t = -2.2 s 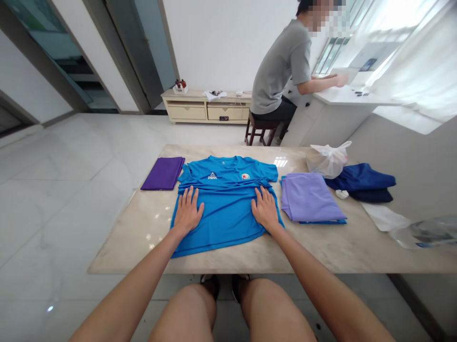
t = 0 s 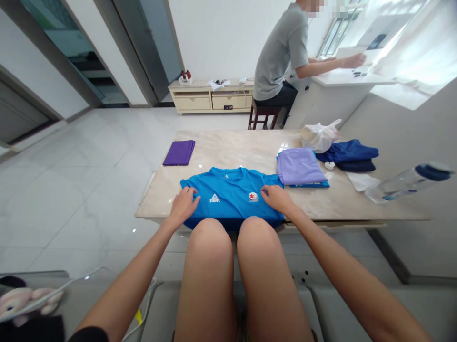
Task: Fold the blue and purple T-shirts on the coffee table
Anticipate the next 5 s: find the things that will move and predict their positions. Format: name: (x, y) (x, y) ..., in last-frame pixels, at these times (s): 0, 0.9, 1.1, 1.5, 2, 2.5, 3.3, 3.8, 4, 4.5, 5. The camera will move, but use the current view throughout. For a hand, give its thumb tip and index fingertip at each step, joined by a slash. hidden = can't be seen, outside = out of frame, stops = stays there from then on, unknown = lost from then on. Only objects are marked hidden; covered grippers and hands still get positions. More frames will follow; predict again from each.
bright blue T-shirt: (232, 198) (230, 199) (229, 197) (229, 200) (231, 197) (229, 200) (211, 195) (205, 197) stops
left hand: (198, 197)/(197, 194) (205, 174)/(200, 175) (204, 170)/(202, 172) (177, 189)/(174, 191) (181, 189)/(178, 191) (164, 202)/(166, 195) (184, 182)/(177, 176) (172, 194)/(164, 188) stops
right hand: (261, 192)/(260, 193) (248, 171)/(251, 171) (251, 168)/(255, 170) (248, 188)/(245, 183) (252, 189)/(250, 187) (253, 189)/(250, 186) (246, 180)/(242, 173) (257, 180)/(259, 182) (268, 181)/(268, 182) (264, 177)/(265, 178) (246, 182)/(247, 174)

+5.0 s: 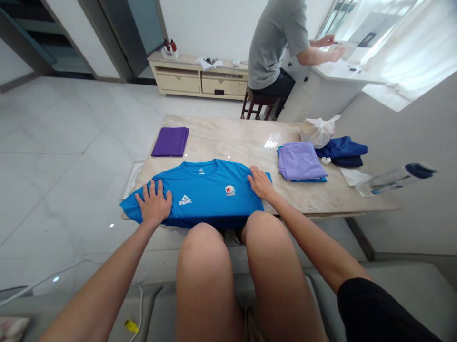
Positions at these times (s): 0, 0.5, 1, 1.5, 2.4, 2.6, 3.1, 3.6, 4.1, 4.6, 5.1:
bright blue T-shirt: (206, 193) (204, 194) (217, 195) (217, 195) (217, 195) (217, 195) (217, 195) (217, 195) (219, 192) (219, 190) (218, 174)
left hand: (167, 191)/(158, 181) (168, 190)/(158, 181) (166, 192)/(157, 181) (194, 194)/(192, 179) (188, 173)/(184, 163) (186, 179)/(182, 170) (188, 191)/(177, 182) (183, 187)/(173, 177) (169, 172)/(163, 170) (163, 163)/(161, 161) (167, 126)/(161, 122)
right hand: (248, 177)/(247, 168) (267, 179)/(265, 175) (250, 181)/(249, 171) (257, 186)/(255, 174) (242, 171)/(244, 162) (246, 178)/(250, 167) (254, 184)/(259, 174) (253, 181)/(259, 171) (255, 165)/(257, 160) (258, 157)/(258, 156) (257, 123)/(258, 116)

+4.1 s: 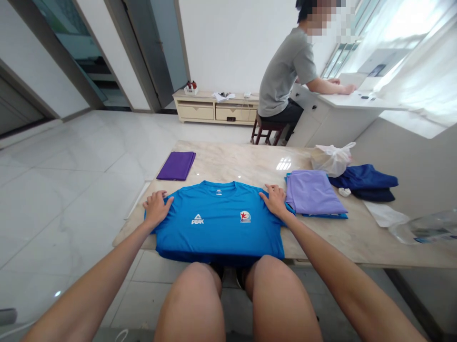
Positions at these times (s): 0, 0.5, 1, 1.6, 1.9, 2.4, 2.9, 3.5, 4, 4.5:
bright blue T-shirt: (220, 220) (219, 219) (220, 201) (218, 210) stops
left hand: (172, 196)/(167, 193) (166, 187)/(165, 185) (175, 152)/(171, 149) (195, 223)/(192, 209) (193, 239)/(190, 221) (194, 219)/(193, 204) (194, 222)/(190, 208) stops
right hand: (262, 192)/(265, 186) (264, 184)/(264, 183) (264, 149)/(264, 142) (247, 222)/(250, 207) (254, 231)/(254, 215) (238, 222)/(239, 206) (245, 228)/(243, 213) stops

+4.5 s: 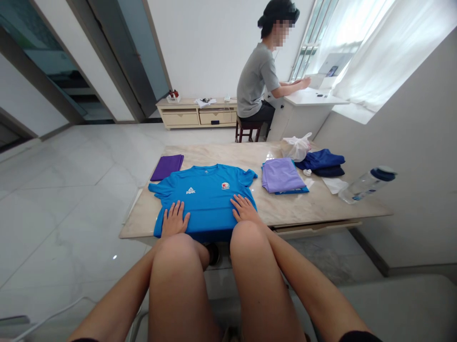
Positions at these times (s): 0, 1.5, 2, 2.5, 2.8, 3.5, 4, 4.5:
right hand: (233, 210)/(230, 200) (248, 177)/(250, 175) (249, 168)/(251, 170) unknown

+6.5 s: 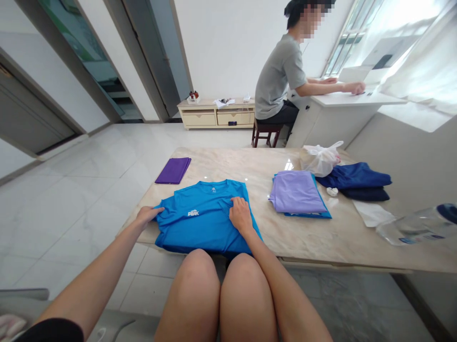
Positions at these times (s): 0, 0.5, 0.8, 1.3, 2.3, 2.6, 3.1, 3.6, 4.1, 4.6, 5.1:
bright blue T-shirt: hidden (211, 217) (213, 216) (213, 216) (214, 217) (220, 192) (221, 196) (220, 202) stops
right hand: (234, 207)/(229, 201) (235, 207)/(230, 202) (233, 209)/(227, 202) (228, 206)/(225, 199) (239, 191)/(244, 185) (243, 143)/(249, 152) (264, 196)/(260, 196) (269, 208)/(266, 208) (263, 221)/(265, 215) (268, 251)/(261, 245) (221, 332)/(245, 298)

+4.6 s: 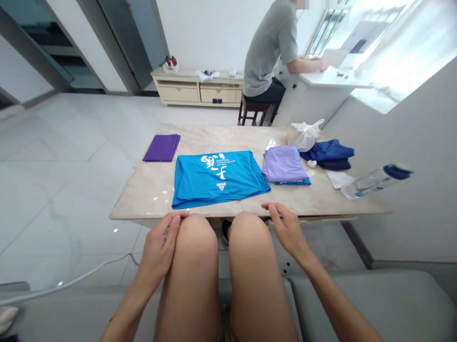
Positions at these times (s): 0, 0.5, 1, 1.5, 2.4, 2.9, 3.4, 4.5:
left hand: (180, 218)/(186, 215) (218, 279)/(224, 251) (213, 279)/(219, 252) (208, 301)/(217, 273) (210, 300)/(220, 273) (210, 298)/(219, 273) (204, 288)/(183, 263) (202, 293)/(180, 268)
right hand: (268, 207)/(260, 206) (238, 266)/(260, 236) (241, 260)/(262, 229) (249, 257)/(265, 228) (266, 251)/(282, 226) (268, 250)/(285, 226) (270, 251)/(285, 226) (271, 253)/(287, 227)

